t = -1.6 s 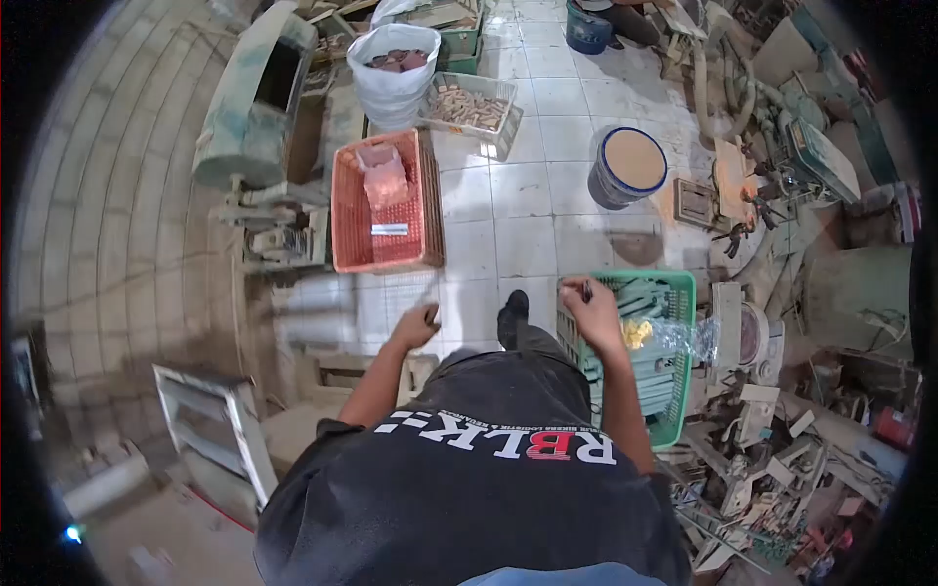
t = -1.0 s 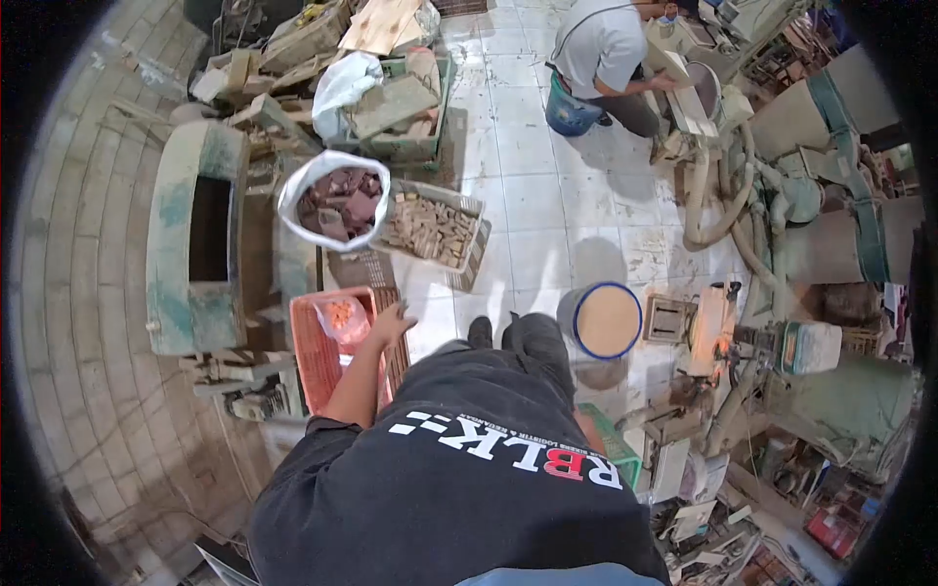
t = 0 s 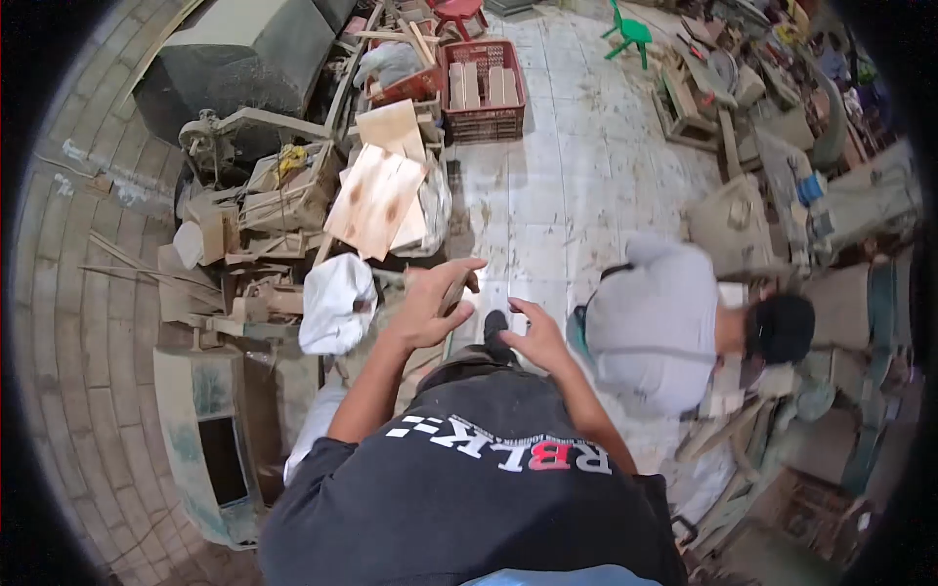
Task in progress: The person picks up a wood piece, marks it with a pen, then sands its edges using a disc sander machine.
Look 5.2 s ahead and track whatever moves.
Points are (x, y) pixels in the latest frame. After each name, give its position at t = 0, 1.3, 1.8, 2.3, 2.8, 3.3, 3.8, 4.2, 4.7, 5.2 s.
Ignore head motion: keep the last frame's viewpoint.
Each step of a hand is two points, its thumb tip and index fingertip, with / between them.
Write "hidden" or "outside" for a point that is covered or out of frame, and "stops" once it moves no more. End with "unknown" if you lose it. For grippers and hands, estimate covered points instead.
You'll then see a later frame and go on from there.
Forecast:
light wooden plank with square ends: (471, 85) (471, 85) (471, 85) (471, 85) (471, 83) (472, 81) (482, 61) (495, 31) (505, 1) outside
dark brown wooden template with rounded end: (463, 281) (538, 116) (523, 86) (529, 100) (547, 101) (544, 101) (544, 83) (538, 32) outside outside
left hand: (478, 311)/(479, 264) (481, 87)/(470, 85) (473, 86)/(466, 84) (460, 94)/(453, 91) (479, 94)/(467, 89) (480, 93)/(465, 88) (483, 60)/(484, 65) (481, 31)/(505, 37) (491, 1)/(516, 3) outside
right hand: (502, 338)/(513, 302) (526, 107)/(534, 124) (511, 71)/(515, 85) (520, 87)/(524, 100) (538, 88)/(542, 103) (536, 88)/(540, 103) (532, 77)/(547, 89) (528, 34)/(549, 40) (515, 0)/(534, 9) (508, 3)/(529, 4)

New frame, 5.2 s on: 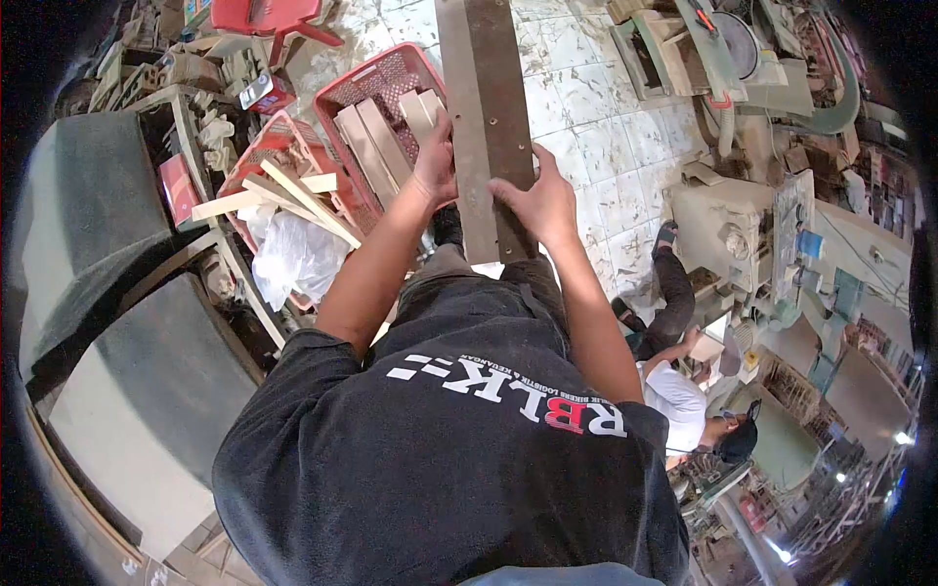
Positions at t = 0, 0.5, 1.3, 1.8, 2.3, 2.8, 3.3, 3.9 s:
light wooden plank with square ends: (465, 117) (462, 117) (456, 143) (467, 109) (455, 58) (501, 92) (530, 114) (506, 138)
dark brown wooden template with rounded end: (506, 117) (513, 119) (477, 119) (467, 97) (464, 73) (504, 87) (544, 120) (540, 131)
left hand: (438, 103)/(489, 112) (424, 104)/(490, 118) (429, 102)/(485, 107) (433, 98)/(491, 97) (424, 69)/(488, 62) (487, 69)/(495, 68) (534, 78)/(516, 87) (498, 90)/(501, 100)
right hand: (497, 183)/(533, 147) (508, 184)/(514, 153) (493, 178)/(498, 141) (477, 202)/(513, 156) (481, 202)/(512, 161) (513, 163)/(518, 136) (551, 169)/(516, 165) (556, 189)/(539, 171)

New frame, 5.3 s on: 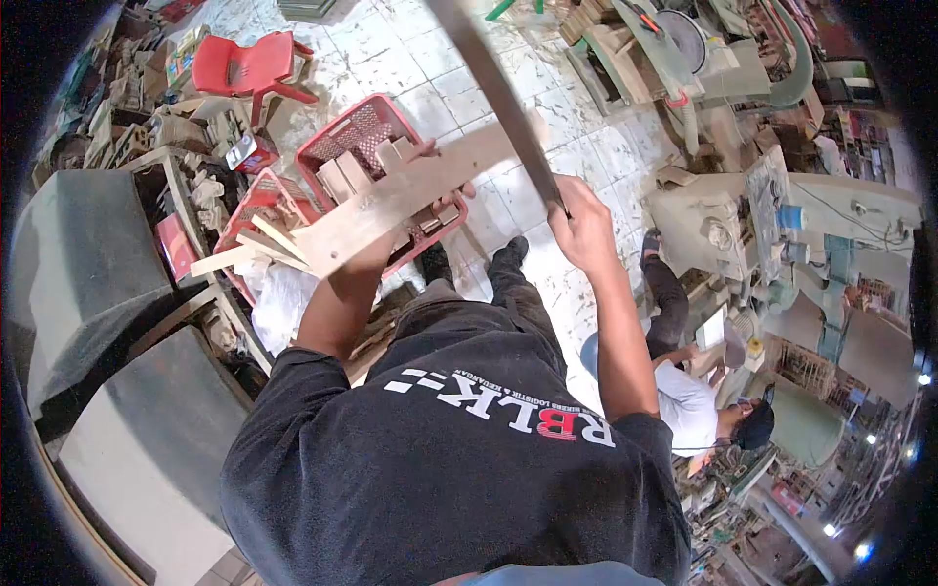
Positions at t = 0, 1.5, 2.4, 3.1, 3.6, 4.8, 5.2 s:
light wooden plank with square ends: (410, 188) (410, 186) (418, 192) (406, 202) hidden hidden (372, 122)
dark brown wooden template with rounded end: (510, 110) (434, 164) (422, 182) (413, 198) (364, 168) (346, 136) (394, 117)
ballpoint pen: hidden (522, 277) (528, 291) hidden hidden hidden (563, 265)
left hand: (431, 139)/(464, 160) (367, 155)/(402, 148) (382, 137)/(411, 139) (362, 136)/(404, 134) (261, 160)/(312, 98) (238, 154)/(287, 76) (310, 100)/(346, 62)
right hand: (553, 206)/(545, 180) (469, 218)/(459, 205) (453, 253)/(468, 212) (481, 295)/(469, 250) (466, 281)/(500, 221) (472, 242)/(504, 184) (521, 202)/(515, 186)

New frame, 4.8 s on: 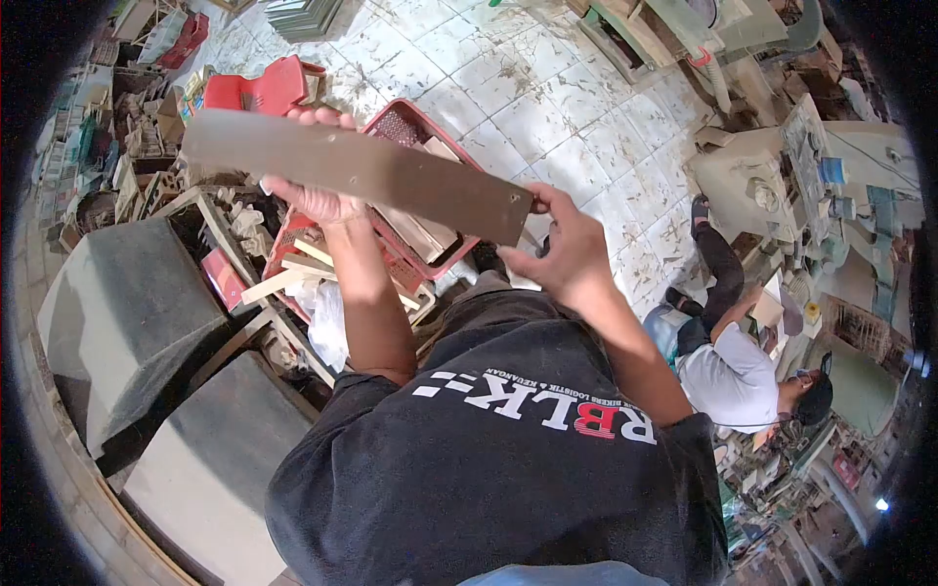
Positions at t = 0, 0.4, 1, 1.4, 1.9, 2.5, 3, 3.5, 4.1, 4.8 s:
light wooden plank with square ends: hidden (384, 144) (422, 148) (418, 144) (424, 128) (406, 129) hidden hidden (628, 3) hidden
dark brown wooden template with rounded end: (359, 166) (406, 134) (433, 126) (428, 125) (429, 107) (408, 118) (426, 145) (461, 135) (647, 22) (838, 81)
ballpoint pen: hidden (605, 259) (617, 253) (619, 256) (625, 261) (600, 281) hidden hidden hidden hidden
left hand: (258, 200)/(288, 116) (315, 136)/(346, 86) (328, 121)/(382, 84) (325, 125)/(385, 85) (354, 111)/(390, 86) (354, 118)/(388, 85) (358, 101)/(411, 89) (390, 73)/(443, 76) (714, 99)/(698, 54) (845, 92)/(846, 87)
right hand: (508, 249)/(531, 185) (553, 199)/(546, 181) (571, 181)/(580, 184) (573, 186)/(574, 182) (584, 186)/(575, 180) (552, 238)/(559, 196) (533, 271)/(528, 231) (536, 284)/(544, 236) (615, 196)/(628, 153) (804, 118)/(806, 120)

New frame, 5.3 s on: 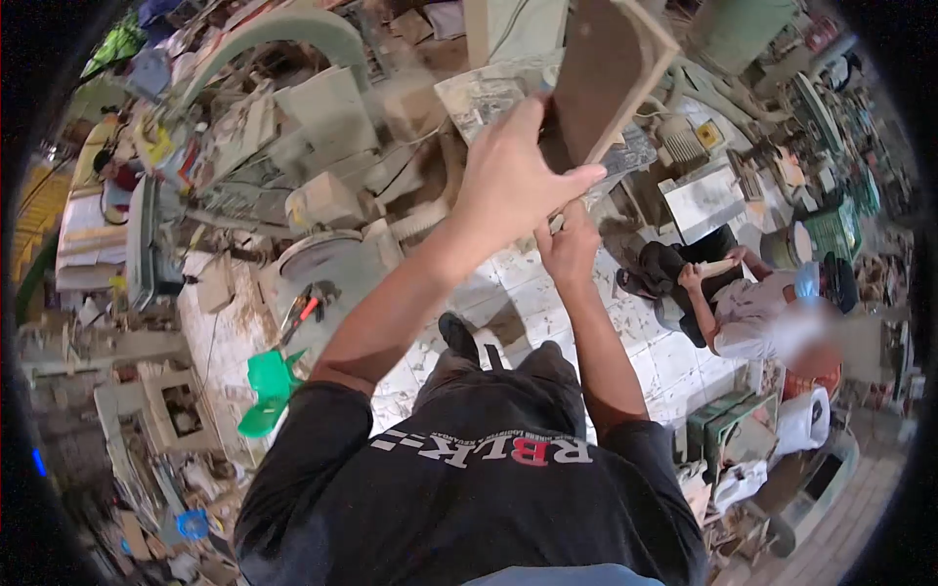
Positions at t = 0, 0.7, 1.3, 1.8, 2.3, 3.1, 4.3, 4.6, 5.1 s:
light wooden plank with square ends: (613, 129) (587, 140) (584, 137) (581, 131) (577, 127) (431, 166) hidden hidden hidden
dark brown wooden template with rounded end: (589, 95) (580, 115) (578, 114) (575, 109) (576, 105) (425, 142) (399, 156) (371, 177) (386, 183)
ballpoint pen: hidden hidden hidden hidden hidden (450, 218) (402, 246) (419, 251) (449, 259)
left hand: (591, 173)/(545, 99) (548, 137)/(554, 89) (540, 136)/(550, 90) (540, 137)/(548, 94) (546, 132)/(552, 92) (384, 164)/(392, 135) (300, 220)/(337, 185) (357, 125)/(392, 127) (369, 125)/(391, 125)
right hand: (534, 217)/(555, 202) (530, 177)/(532, 163) (528, 178)/(530, 161) (515, 168)/(533, 163) (518, 153)/(533, 152) (460, 131)/(446, 138) (385, 191)/(389, 182) (373, 247)/(362, 241) (408, 251)/(421, 204)

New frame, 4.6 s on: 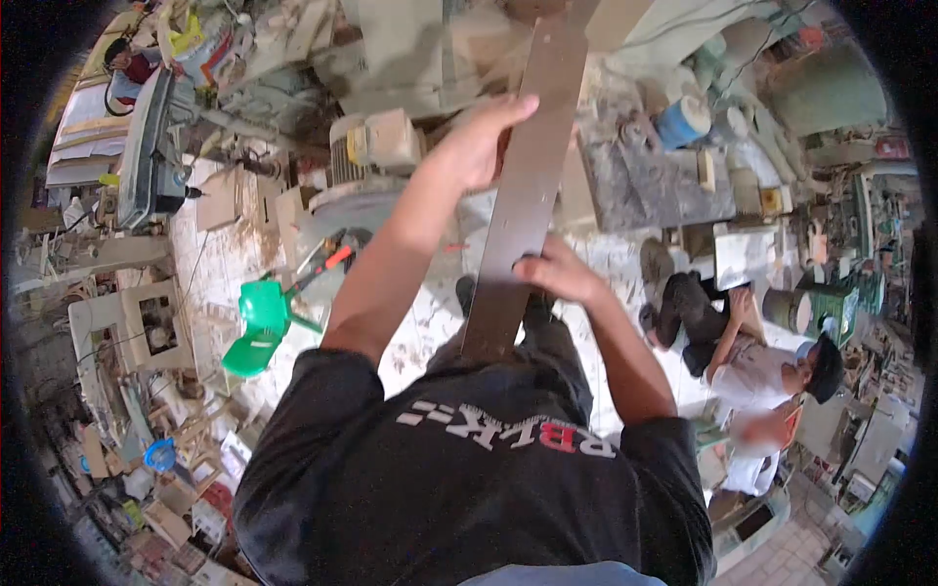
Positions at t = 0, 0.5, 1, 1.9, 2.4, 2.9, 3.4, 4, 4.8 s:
dark brown wooden template with rounded end: (531, 176) (520, 174) (495, 157) (520, 279) (518, 285) (519, 287) (522, 289) (533, 288) (530, 284)
ballpoint pen: (567, 288) (591, 303) (612, 317) (677, 269) (663, 253) (660, 252) (671, 262) (686, 295) (687, 307)
left hand: (531, 102)/(564, 119) (498, 84)/(521, 93) (491, 82)/(513, 85) (514, 295)/(525, 276) (509, 302)/(521, 282) (503, 306)/(506, 288) (513, 312)/(516, 289) (513, 314)/(522, 294) (519, 311)/(527, 307)
right hand: (517, 269)/(490, 246) (560, 288)/(569, 225) (623, 273)/(620, 251) (638, 249)/(649, 237) (619, 245)/(627, 237) (616, 248)/(625, 240) (627, 250)/(635, 243) (645, 276)/(657, 265) (651, 282)/(666, 273)

